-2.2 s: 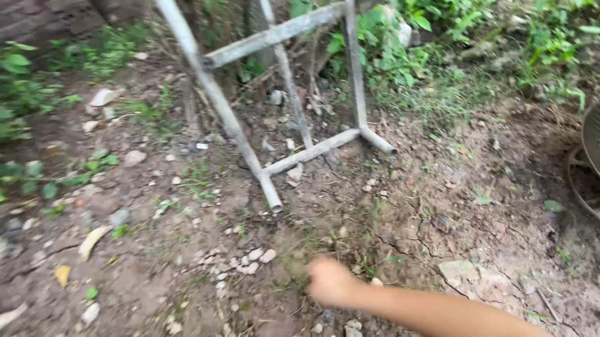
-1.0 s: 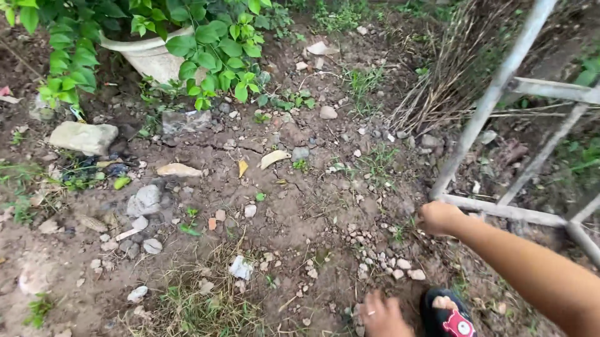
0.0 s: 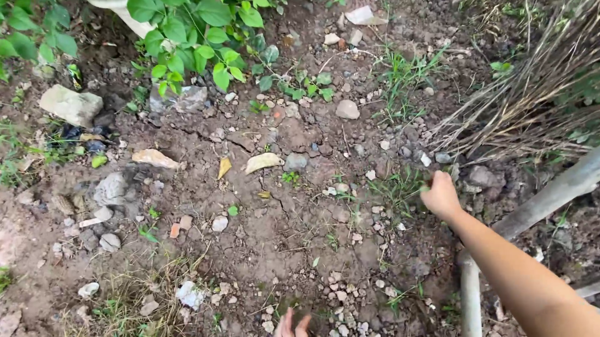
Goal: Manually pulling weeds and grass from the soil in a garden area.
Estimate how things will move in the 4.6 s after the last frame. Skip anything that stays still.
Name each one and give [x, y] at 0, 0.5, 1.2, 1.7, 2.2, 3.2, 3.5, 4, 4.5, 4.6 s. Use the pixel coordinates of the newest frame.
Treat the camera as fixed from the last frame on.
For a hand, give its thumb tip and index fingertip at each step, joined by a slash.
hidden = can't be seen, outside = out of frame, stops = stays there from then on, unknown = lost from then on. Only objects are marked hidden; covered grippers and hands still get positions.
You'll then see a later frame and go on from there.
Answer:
tuft of thin green grass: [398, 190] [395, 186] [403, 181] [411, 179] [400, 180] [393, 179] [403, 184] [395, 181] stops
left hand: [306, 317]/[291, 308] [302, 327]/[288, 318] [301, 326]/[289, 321] unknown
right hand: [426, 189]/[429, 188] [404, 193]/[405, 192] [398, 197]/[422, 193] [391, 204]/[397, 209] [388, 202]/[396, 196] [404, 231]/[402, 234] [428, 187]/[425, 189] [411, 185]/[410, 187] [393, 189]/[420, 199] [401, 190]/[420, 198]

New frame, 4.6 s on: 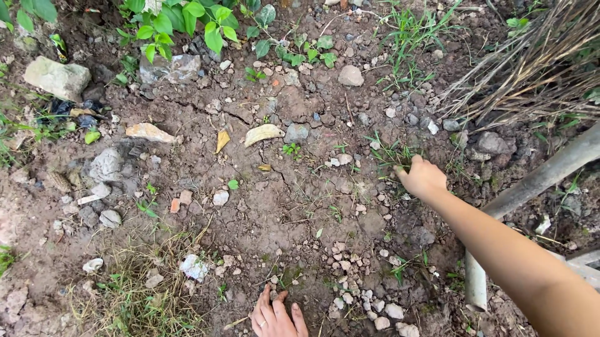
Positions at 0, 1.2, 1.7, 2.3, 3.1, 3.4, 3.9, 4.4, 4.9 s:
tuft of thin green grass: [394, 156] [444, 153] [405, 150] [285, 150] [318, 190] [304, 210] [332, 279] [331, 264] [328, 213]
right hand: [397, 164]/[416, 172] [452, 175]/[454, 166] [413, 155]/[420, 170] [292, 153]/[300, 150] [329, 195]/[328, 194] [319, 213]/[315, 207] [347, 272]/[331, 273] [340, 269]/[330, 266] [346, 221]/[337, 213]

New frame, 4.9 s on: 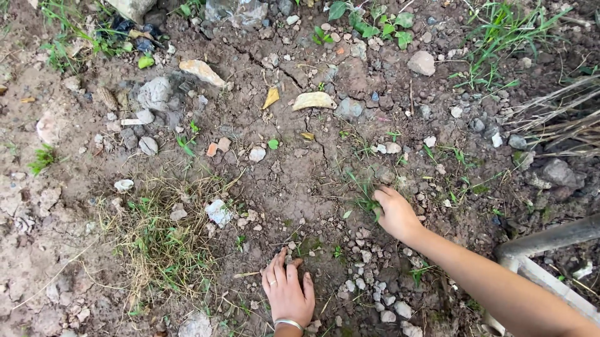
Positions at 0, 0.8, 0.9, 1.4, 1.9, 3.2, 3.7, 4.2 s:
tuft of thin green grass: [366, 198] [419, 161] [418, 168] [412, 183] [414, 221] [343, 218] hidden hidden
left hand: [307, 277]/[299, 265] [306, 278]/[299, 266] [306, 277]/[300, 265] [306, 278]/[299, 266] [306, 276]/[298, 265] [190, 305]/[191, 286] unknown
right hand: [382, 211]/[376, 201] [423, 172]/[419, 170] [422, 178]/[422, 181] [416, 195]/[413, 193] [430, 236]/[428, 230] [353, 229]/[359, 228] [273, 220]/[250, 208] [281, 251]/[248, 164]

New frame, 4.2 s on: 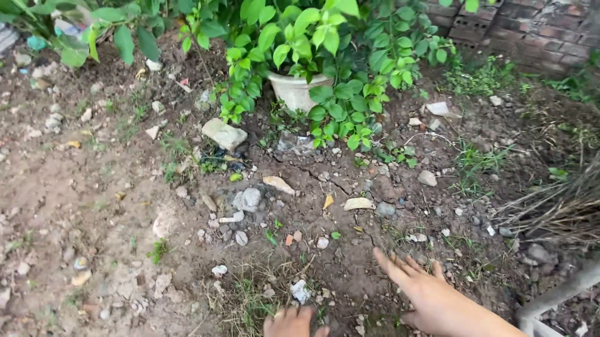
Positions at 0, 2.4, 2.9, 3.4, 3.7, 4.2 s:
left hand: [329, 327]/[311, 312] [362, 278]/[354, 262] [364, 264]/[354, 245] [351, 259]/[344, 249] [346, 286]/[333, 273] [310, 299]/[305, 283]

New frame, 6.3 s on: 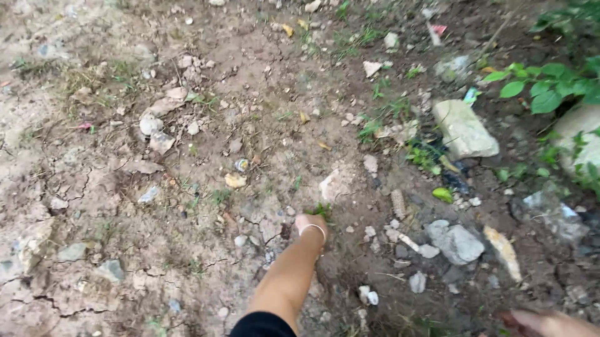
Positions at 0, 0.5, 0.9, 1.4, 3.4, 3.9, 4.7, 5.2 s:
bushy bright green weed: [321, 212] [337, 218] [332, 217] [369, 272] hidden hidden hidden hidden
small dark green grass sprig: [220, 197] [220, 197] [220, 197] [220, 197] [218, 208] [217, 174] [261, 209] [242, 210]
left hand: [317, 228]/[314, 228] [340, 221]/[327, 209] [326, 220]/[323, 222] [394, 296]/[360, 272] [217, 204]/[216, 215] [218, 181]/[210, 182] [251, 220]/[249, 214] [236, 214]/[233, 219]
right hand: [516, 335]/[496, 317] outside/[397, 333] outside/[395, 331] [409, 335]/[409, 324] unknown

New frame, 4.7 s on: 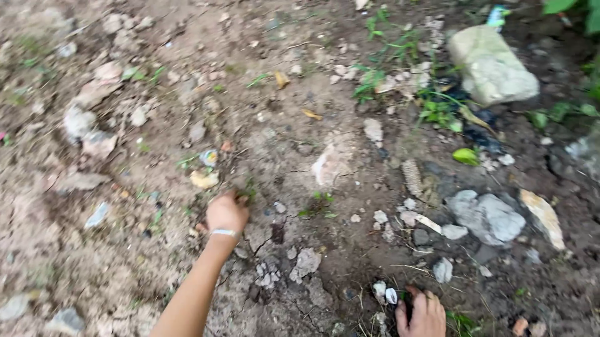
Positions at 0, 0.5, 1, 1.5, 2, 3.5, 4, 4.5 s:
small dark green grass sprig: [246, 194] [227, 197] [234, 188] [240, 191] [241, 202] hidden hidden hidden
left hand: [240, 206]/[237, 200] [225, 202]/[224, 208] [231, 198]/[232, 187] [236, 199]/[238, 182] [239, 224]/[238, 205] [334, 204]/[337, 204] [332, 201]/[334, 198] [338, 200]/[341, 187]
right hand: [401, 306]/[411, 288] [402, 301]/[410, 283] [413, 296]/[422, 281] [417, 295]/[425, 283] [417, 290]/[423, 276] [423, 293]/[433, 281] stops

